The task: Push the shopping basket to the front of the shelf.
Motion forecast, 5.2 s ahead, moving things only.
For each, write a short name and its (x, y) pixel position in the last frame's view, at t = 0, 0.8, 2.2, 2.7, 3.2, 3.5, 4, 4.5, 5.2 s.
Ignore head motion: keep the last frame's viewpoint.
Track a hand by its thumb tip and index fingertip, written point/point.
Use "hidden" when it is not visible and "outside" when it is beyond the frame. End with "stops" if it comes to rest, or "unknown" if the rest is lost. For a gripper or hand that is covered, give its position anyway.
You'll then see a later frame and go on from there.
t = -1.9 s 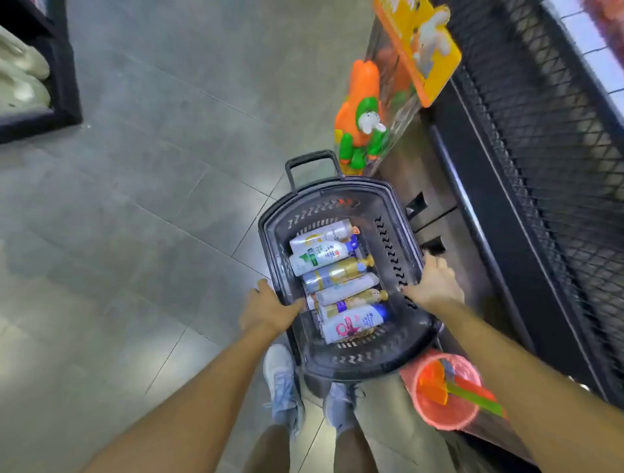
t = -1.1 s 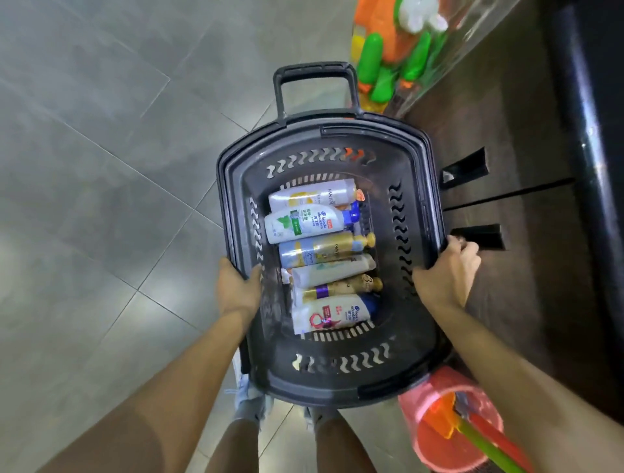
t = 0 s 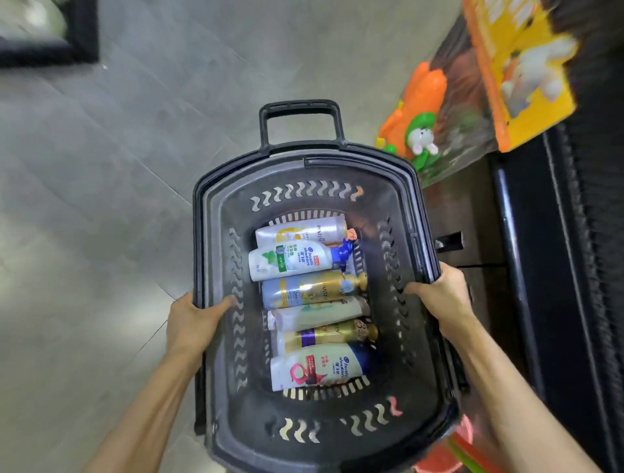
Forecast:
black shopping basket: (322, 307) (109, 60) outside outside outside outside outside outside outside
left hand: (235, 297)/(224, 294) outside outside outside outside outside outside outside outside
right hand: (406, 292)/(413, 280) outside outside outside outside outside outside outside outside

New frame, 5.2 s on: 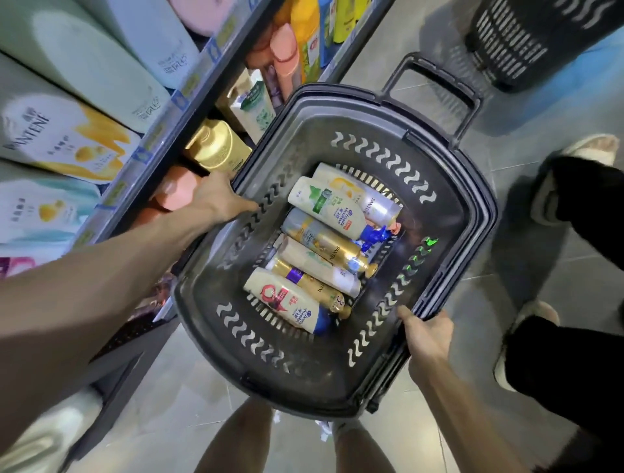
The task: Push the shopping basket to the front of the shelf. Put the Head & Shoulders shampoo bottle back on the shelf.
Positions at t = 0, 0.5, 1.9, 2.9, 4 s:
green-label Head & Shoulders pump bottle: (331, 209) (331, 209) (334, 211) (291, 201) (156, 144)
red-label Head & Shoulders bottle with blue cap: (287, 301) (287, 301) (287, 299) (314, 296) hidden
left hand: (261, 209)/(242, 190) (237, 232)/(238, 175) (327, 219)/(351, 198) (315, 215)/(296, 186) unknown
right hand: (397, 307)/(404, 298) (396, 318)/(441, 319) (288, 289)/(300, 304) (294, 285)/(325, 280) unknown

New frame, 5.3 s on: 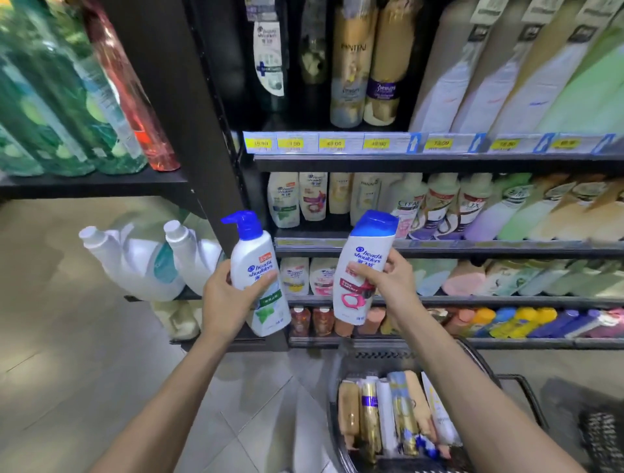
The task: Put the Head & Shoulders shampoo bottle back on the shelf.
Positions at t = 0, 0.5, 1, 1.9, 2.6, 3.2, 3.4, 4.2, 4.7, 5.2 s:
green-label Head & Shoulders pump bottle: (258, 281) (292, 274) (294, 249) (293, 211) (289, 207) (291, 203) (290, 205) (292, 208) stops
red-label Head & Shoulders bottle with blue cap: (363, 268) (340, 256) (335, 239) (336, 216) (321, 204) stops
left hand: (274, 274)/(256, 270) (305, 275)/(291, 263) (306, 248)/(295, 237) (306, 217)/(292, 203) (293, 210)/(272, 189) (306, 208)/(276, 192) (305, 208)/(275, 187) (303, 214)/(278, 190) (367, 249)/(362, 234) (407, 292)/(400, 271)
right hand: (349, 267)/(361, 251) (331, 252)/(340, 240) (327, 234)/(332, 223) (325, 213)/(335, 199) (312, 219)/(319, 207) (314, 218)/(327, 208) (314, 218)/(327, 207) (315, 218)/(326, 203) (367, 248)/(378, 226) (408, 290)/(423, 273)

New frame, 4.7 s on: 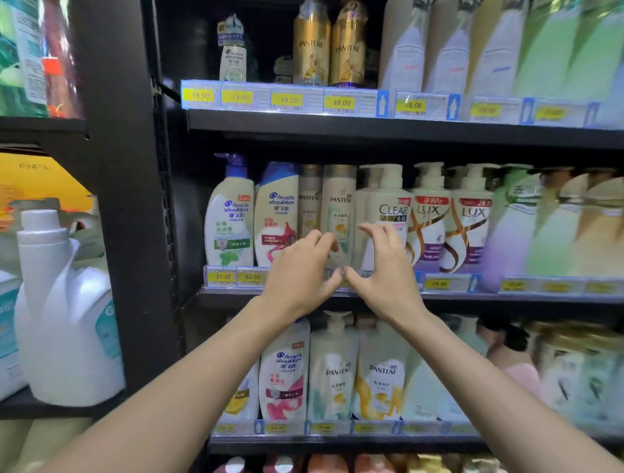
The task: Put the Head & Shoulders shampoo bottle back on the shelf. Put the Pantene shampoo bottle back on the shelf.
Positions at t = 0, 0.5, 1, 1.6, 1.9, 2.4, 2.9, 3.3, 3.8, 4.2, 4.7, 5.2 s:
left hand: (343, 267)/(334, 247) (423, 353)/(403, 319) outside outside outside outside outside outside outside outside outside outside
right hand: (343, 266)/(356, 227) (424, 352)/(441, 317) outside outside outside outside outside outside outside outside outside outside

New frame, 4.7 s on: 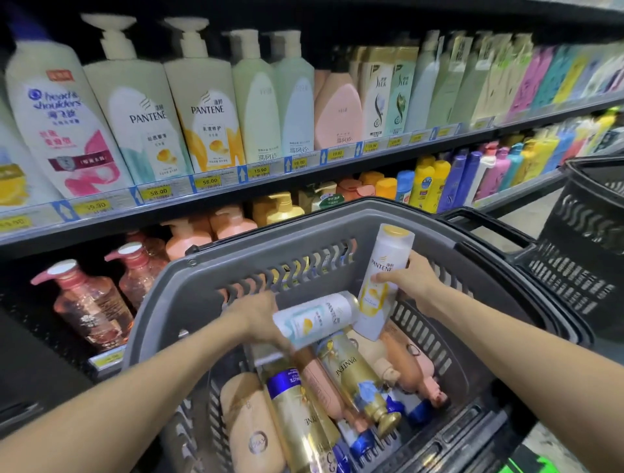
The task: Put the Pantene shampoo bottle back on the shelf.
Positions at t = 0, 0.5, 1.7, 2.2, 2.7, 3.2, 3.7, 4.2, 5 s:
white and teal Pantene bottle: (314, 320) (314, 323) outside hidden outside outside hidden hidden hidden
white and yellow Pantene bottle: (382, 281) (371, 281) (127, 4) outside outside outside outside outside outside
left hand: (296, 352)/(273, 314) (319, 313)/(302, 333) outside outside outside outside outside outside outside
right hand: (373, 281)/(382, 263) (359, 287)/(366, 273) outside outside outside outside outside outside outside

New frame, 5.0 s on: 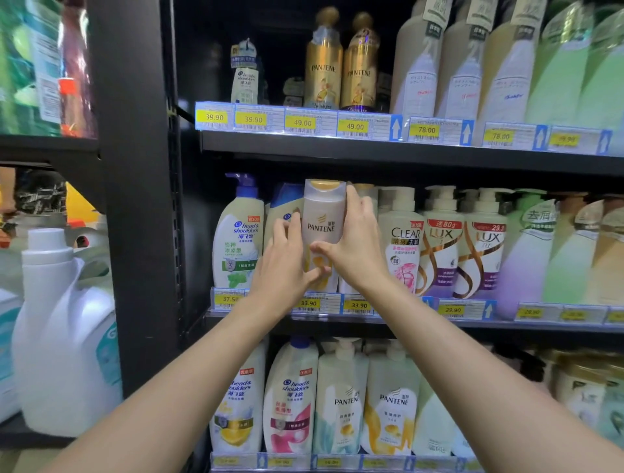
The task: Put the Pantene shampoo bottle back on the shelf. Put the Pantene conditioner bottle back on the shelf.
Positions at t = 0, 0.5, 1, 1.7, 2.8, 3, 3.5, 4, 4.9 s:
left hand: (327, 264)/(299, 213) (316, 271)/(298, 235) (332, 274)/(319, 242) outside/(439, 454) outside outside outside outside outside
right hand: (311, 241)/(344, 186) (323, 250)/(336, 198) (359, 269)/(370, 223) outside outside outside outside outside outside

